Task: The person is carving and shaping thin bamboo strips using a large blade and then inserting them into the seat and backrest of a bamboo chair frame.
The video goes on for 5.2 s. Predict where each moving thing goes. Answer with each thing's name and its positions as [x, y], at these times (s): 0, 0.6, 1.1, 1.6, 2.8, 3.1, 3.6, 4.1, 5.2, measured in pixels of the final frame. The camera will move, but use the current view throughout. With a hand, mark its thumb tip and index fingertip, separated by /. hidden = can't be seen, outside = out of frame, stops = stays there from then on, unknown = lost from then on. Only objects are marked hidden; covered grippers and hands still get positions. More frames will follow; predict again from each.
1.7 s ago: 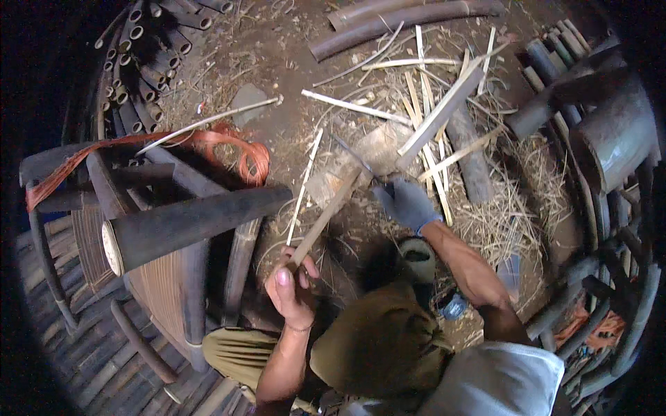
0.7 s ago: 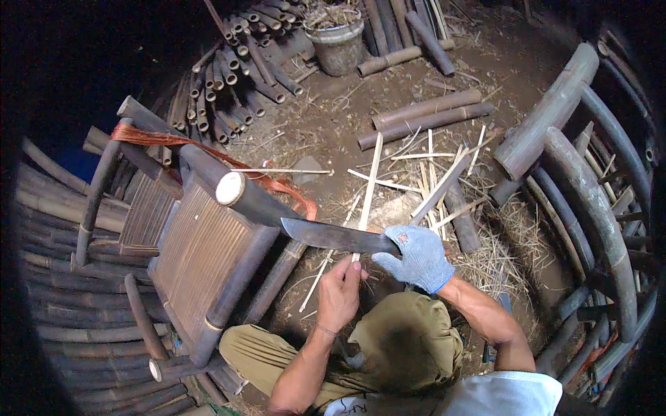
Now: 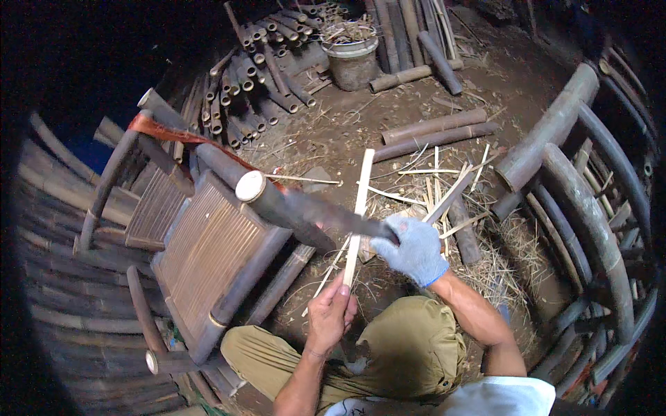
machete with wooden handle: [354, 223] [354, 151] [346, 155] [297, 158] [357, 110] [342, 127] [352, 182] [317, 183] [174, 184]
thin bamboo strip: [357, 220] [259, 302] [278, 243] [269, 247] [234, 266] [111, 177] [123, 186] [122, 197] [123, 190]
left hand: [346, 287]/[346, 267] [315, 217]/[305, 214] [312, 273]/[321, 254] [305, 297]/[304, 270] [224, 258]/[254, 229] [141, 163]/[151, 168] [153, 171]/[152, 174] [156, 173]/[155, 187] [150, 174]/[150, 180]
right hand: [372, 243]/[389, 233] [353, 188]/[362, 198] [343, 163]/[349, 151] [338, 185]/[365, 173] [342, 142]/[348, 145] [336, 146]/[343, 153] [352, 213]/[354, 224] [314, 221]/[320, 230] [176, 192]/[178, 168]

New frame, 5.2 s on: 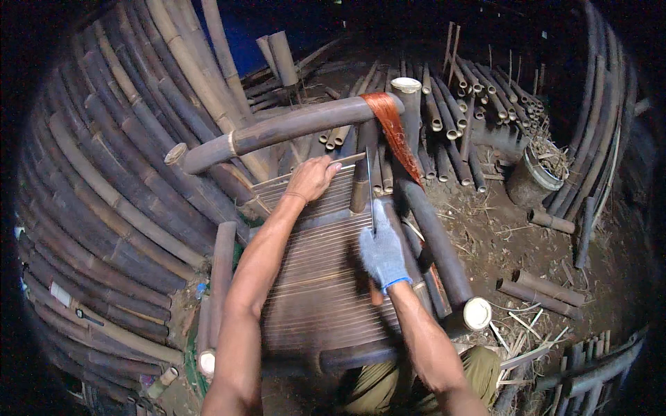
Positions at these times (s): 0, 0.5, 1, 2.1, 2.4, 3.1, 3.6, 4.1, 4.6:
machete with wooden handle: [373, 213] [367, 214] [440, 227] [345, 184] [344, 186] [387, 278] [392, 282] [398, 286] [398, 286]
left hand: [339, 165]/[328, 167] [339, 167]/[326, 167] [340, 154]/[328, 156] [287, 201]/[273, 173] [287, 204]/[276, 176] [321, 198]/[315, 201] [326, 265]/[316, 245] [284, 162]/[288, 153] [298, 160]/[300, 161]
right hand: [372, 227]/[388, 199] [372, 226]/[389, 199] [414, 261]/[435, 231] [361, 210]/[355, 187] [359, 212]/[348, 183] [397, 297]/[397, 275] [318, 235]/[325, 233] [331, 149]/[333, 149] [313, 158]/[310, 152]

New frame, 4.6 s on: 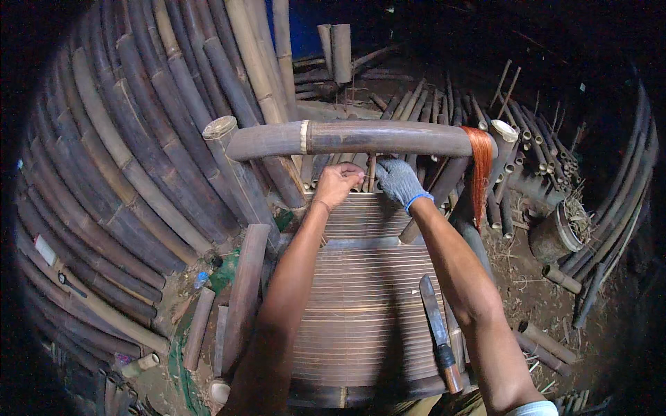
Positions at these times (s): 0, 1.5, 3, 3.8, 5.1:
machete with wooden handle: [438, 331] [438, 331] [437, 337] [520, 396] [572, 375]
thin bamboo strip: hidden hidden hidden [503, 403] [531, 308]
left hand: [360, 172]/[359, 173] [367, 191]/[367, 183] [350, 211]/[348, 182] [421, 359]/[413, 341] outside/[513, 415]
right hand: [375, 174]/[372, 166] [463, 191]/[451, 196] [439, 368]/[455, 354] [508, 400]/[503, 407] [543, 411]/[557, 394]

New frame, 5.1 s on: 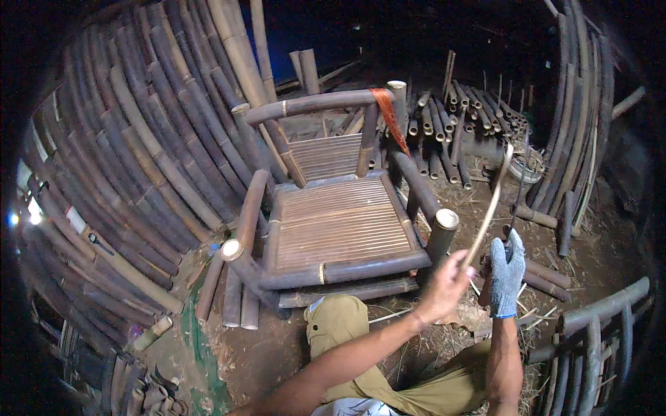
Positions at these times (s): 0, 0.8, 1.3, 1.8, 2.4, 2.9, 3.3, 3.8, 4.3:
machete with wooden handle: [515, 213] [484, 241] [468, 257] [528, 246] [504, 264] [459, 266] [476, 244] [495, 234] [476, 239]
thin bamboo strip: [487, 216] [454, 263] [446, 238] [459, 290] [421, 330] [430, 251] [417, 275] [418, 271] [431, 269]
left hand: [472, 270]/[470, 256] [435, 305]/[439, 293] [440, 288]/[447, 289] [433, 334]/[439, 322] [454, 308]/[457, 289] [426, 288]/[429, 280] [417, 315]/[421, 299] [412, 313]/[420, 304] [428, 315]/[432, 298]
right hand: [496, 242]/[509, 233] [480, 273]/[491, 280] [475, 289]/[485, 290] [526, 250]/[523, 261] [483, 272]/[482, 279] [454, 290]/[464, 290] [475, 269]/[484, 273] [497, 262]/[497, 269] [485, 261]/[493, 268]

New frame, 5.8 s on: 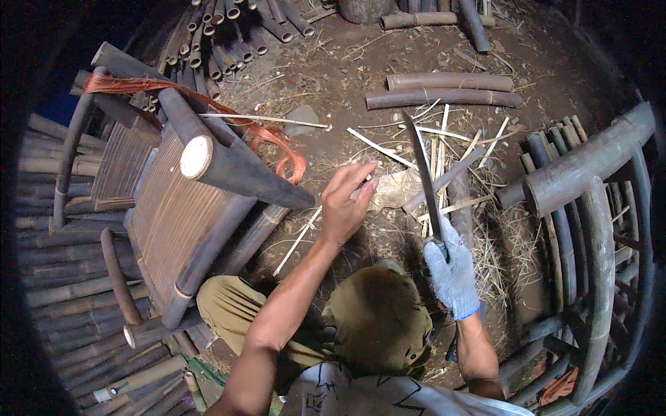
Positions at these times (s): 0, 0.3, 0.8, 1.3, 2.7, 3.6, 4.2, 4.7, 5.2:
machete with wooden handle: [430, 198] [393, 186] [385, 185] [392, 174] [372, 189] [374, 200] [336, 198] [378, 197] [375, 188]
thin bamboo strip: [366, 185] [373, 198] [375, 201] [378, 184] [388, 183] [366, 195] [364, 195] [368, 194] [359, 201]
left hand: [372, 183]/[370, 164] [381, 199]/[373, 184] [381, 202]/[376, 189] [374, 188]/[367, 172] [381, 193]/[382, 213] [342, 195]/[350, 217] [347, 203]/[353, 223] [347, 204]/[351, 228] [336, 214]/[341, 237]
right hand: [430, 247]/[439, 214] [403, 235]/[403, 219] [395, 233]/[397, 222] [401, 217]/[408, 216] [389, 222]/[392, 225] [382, 230]/[393, 229] [372, 217]/[382, 217] [384, 216]/[392, 219] [383, 211]/[389, 211]

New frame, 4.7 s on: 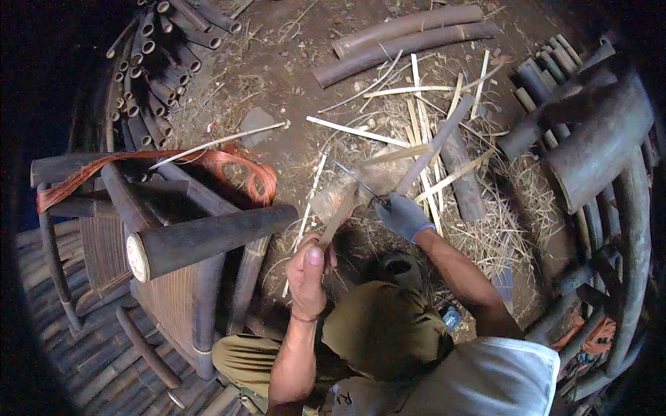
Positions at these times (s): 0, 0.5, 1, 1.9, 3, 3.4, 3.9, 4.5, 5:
machete with wooden handle: [364, 186] [357, 181] [365, 176] [224, 300] [156, 328] [206, 375] [151, 323] [125, 225] [174, 361]
thin bamboo strip: [337, 218] [330, 227] [333, 227] [210, 286] [198, 362] [173, 348] [222, 346] [255, 346] [240, 408]
left hand: [312, 248]/[331, 262] [304, 262]/[325, 271] [307, 267]/[326, 281] [277, 368]/[292, 344] [260, 404]/[249, 385] [246, 403]/[236, 371] [280, 399]/[268, 374] [288, 396]/[272, 380] [228, 383]/[211, 389]
right hand: [377, 206]/[387, 207] [373, 205]/[380, 202] [378, 203]/[388, 206] [278, 334]/[315, 289] [216, 373]/[258, 348] [251, 402]/[274, 386] [201, 372]/[244, 334] [188, 297]/[250, 234] [191, 377]/[219, 375]

